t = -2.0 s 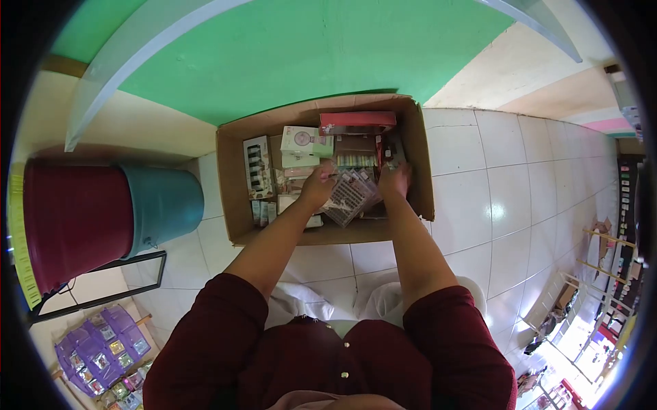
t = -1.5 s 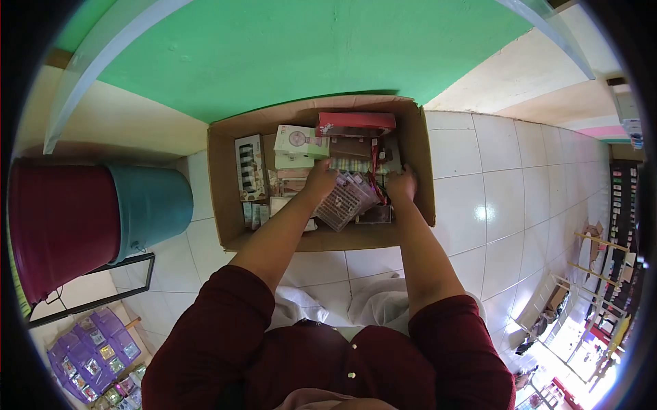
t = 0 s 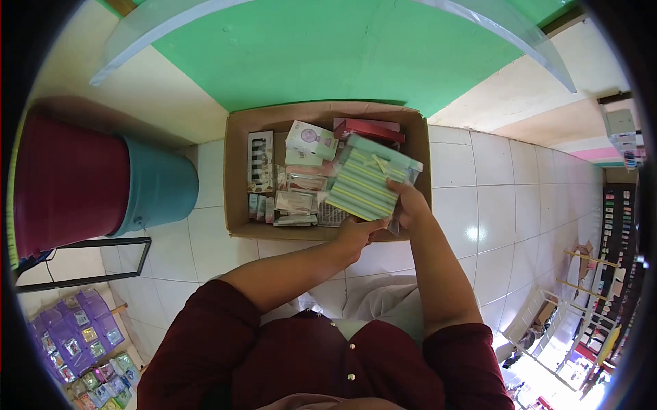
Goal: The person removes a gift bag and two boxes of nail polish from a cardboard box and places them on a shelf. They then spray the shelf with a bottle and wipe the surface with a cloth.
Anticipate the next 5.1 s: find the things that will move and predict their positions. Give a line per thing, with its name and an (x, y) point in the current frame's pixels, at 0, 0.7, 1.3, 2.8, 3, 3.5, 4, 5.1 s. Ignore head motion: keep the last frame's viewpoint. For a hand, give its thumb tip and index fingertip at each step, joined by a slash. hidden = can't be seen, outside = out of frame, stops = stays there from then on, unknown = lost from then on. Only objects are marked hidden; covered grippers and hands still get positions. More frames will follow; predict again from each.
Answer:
striped gift bag in clear wrap: (371, 181) (387, 181) (396, 149) (407, 165) (409, 154) (417, 220) hidden hidden
small cream packet with barcode: (302, 157) (302, 157) (302, 157) (298, 158) (291, 159) (261, 212) hidden hidden
left hand: (388, 218)/(380, 221) (353, 184)/(358, 179) (297, 143)/(306, 149) (290, 167)/(286, 168) (282, 161)/(281, 161) (244, 213)/(247, 213) unknown
right hand: (390, 179)/(387, 174) (410, 197)/(409, 175) (410, 184)/(414, 160) (423, 197)/(425, 173) (426, 189)/(427, 166) (468, 264)/(444, 222) unknown

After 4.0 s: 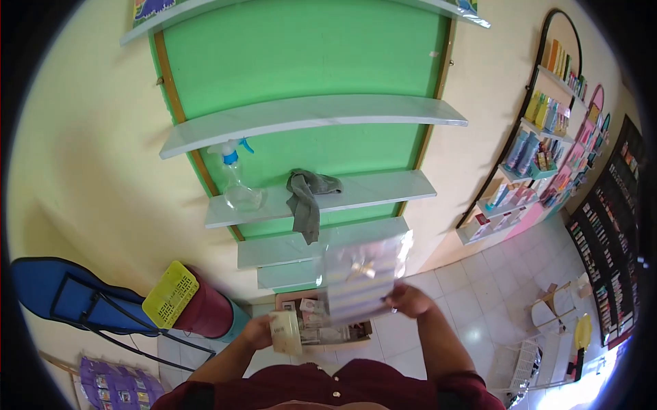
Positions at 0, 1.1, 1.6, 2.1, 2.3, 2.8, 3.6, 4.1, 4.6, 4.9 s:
striped gift bag in clear wrap: (362, 278) (444, 73) (421, 59) (420, 58) (418, 58) (422, 57) (418, 57) (418, 58) (420, 59) (468, 81)
small cream packet with barcode: (285, 332) (461, 156) (436, 142) (435, 140) (449, 160) (446, 190) (396, 266) (393, 266) (382, 271) (374, 275)
left hand: (272, 314)/(289, 314) (442, 128)/(420, 92) (433, 106)/(396, 86) (403, 92)/(394, 113) (423, 119)/(412, 134) (427, 164)/(417, 164) (388, 268)/(380, 268) (384, 268)/(378, 266) (373, 269)/(370, 270) (362, 273)/(359, 274)
right hand: (384, 300)/(378, 285) (460, 98)/(451, 86) (445, 87)/(444, 75) (445, 86)/(444, 81) (446, 86)/(442, 82) (446, 86)/(445, 83) (442, 88)/(439, 85) (445, 90)/(441, 86) (446, 91)/(441, 84) (490, 114)/(486, 105)

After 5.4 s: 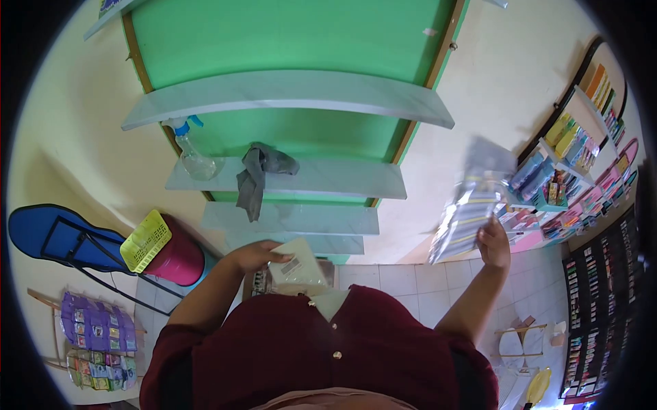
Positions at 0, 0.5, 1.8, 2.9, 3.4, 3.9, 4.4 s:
striped gift bag in clear wrap: (471, 203) (366, 239) (286, 271) (302, 323) (290, 298) (275, 291) (273, 286)
small cream packet with barcode: (297, 266) (324, 245) (294, 276) (301, 320) (290, 298) (274, 289) (272, 288)
left hand: (288, 257)/(295, 256) (301, 241)/(321, 235) (278, 266)/(267, 242) (298, 321)/(286, 324) (286, 299)/(278, 297) (270, 289)/(264, 285) (300, 276)/(296, 265)
right hand: (477, 233)/(478, 211) (389, 264)/(386, 248) (308, 282)/(318, 270) (305, 322)/(314, 322) (293, 299)/(300, 297) (307, 289)/(313, 289) (316, 279)/(329, 272)

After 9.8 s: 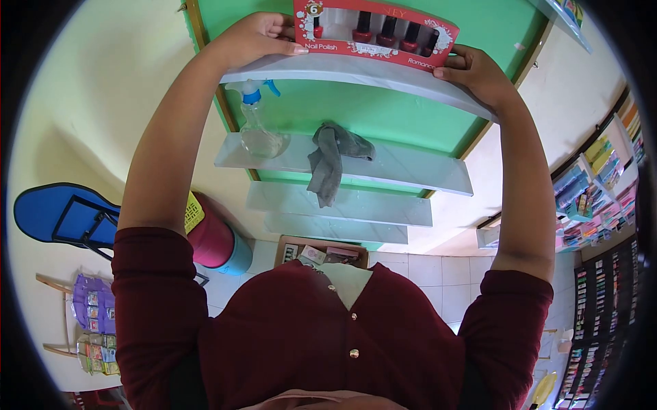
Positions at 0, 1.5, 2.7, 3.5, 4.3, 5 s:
small cream packet with barcode: (301, 273) (301, 273) (301, 273) (301, 273) (316, 275) (314, 274)
left hand: (302, 53)/(306, 34) (186, 103)/(165, 85) (247, 319)/(242, 318) (284, 277)/(283, 274) (299, 290)/(298, 290) (293, 280)/(290, 277)
right hand: (433, 76)/(438, 54) (537, 151)/(539, 140) (355, 351)/(364, 349) (314, 283)/(316, 283) (286, 271)/(294, 262) (288, 265)/(289, 266)

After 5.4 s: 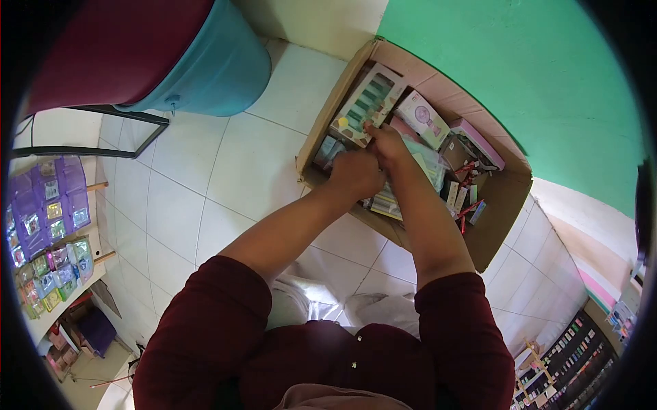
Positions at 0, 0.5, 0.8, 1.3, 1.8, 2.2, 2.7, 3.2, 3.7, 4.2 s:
striped gift bag in clear wrap: (414, 176) (419, 204) (419, 204) (419, 204) (419, 204) (419, 204) hidden hidden hidden hidden
white nail polish box: (369, 105) (410, 150) (403, 167) hidden hidden hidden hidden hidden hidden hidden
left hand: (375, 171)/(366, 163) (393, 172)/(363, 130) (365, 199)/(340, 119) unknown
right hand: (366, 123)/(362, 120) (398, 176)/(401, 152) (468, 197)/(449, 167) unknown

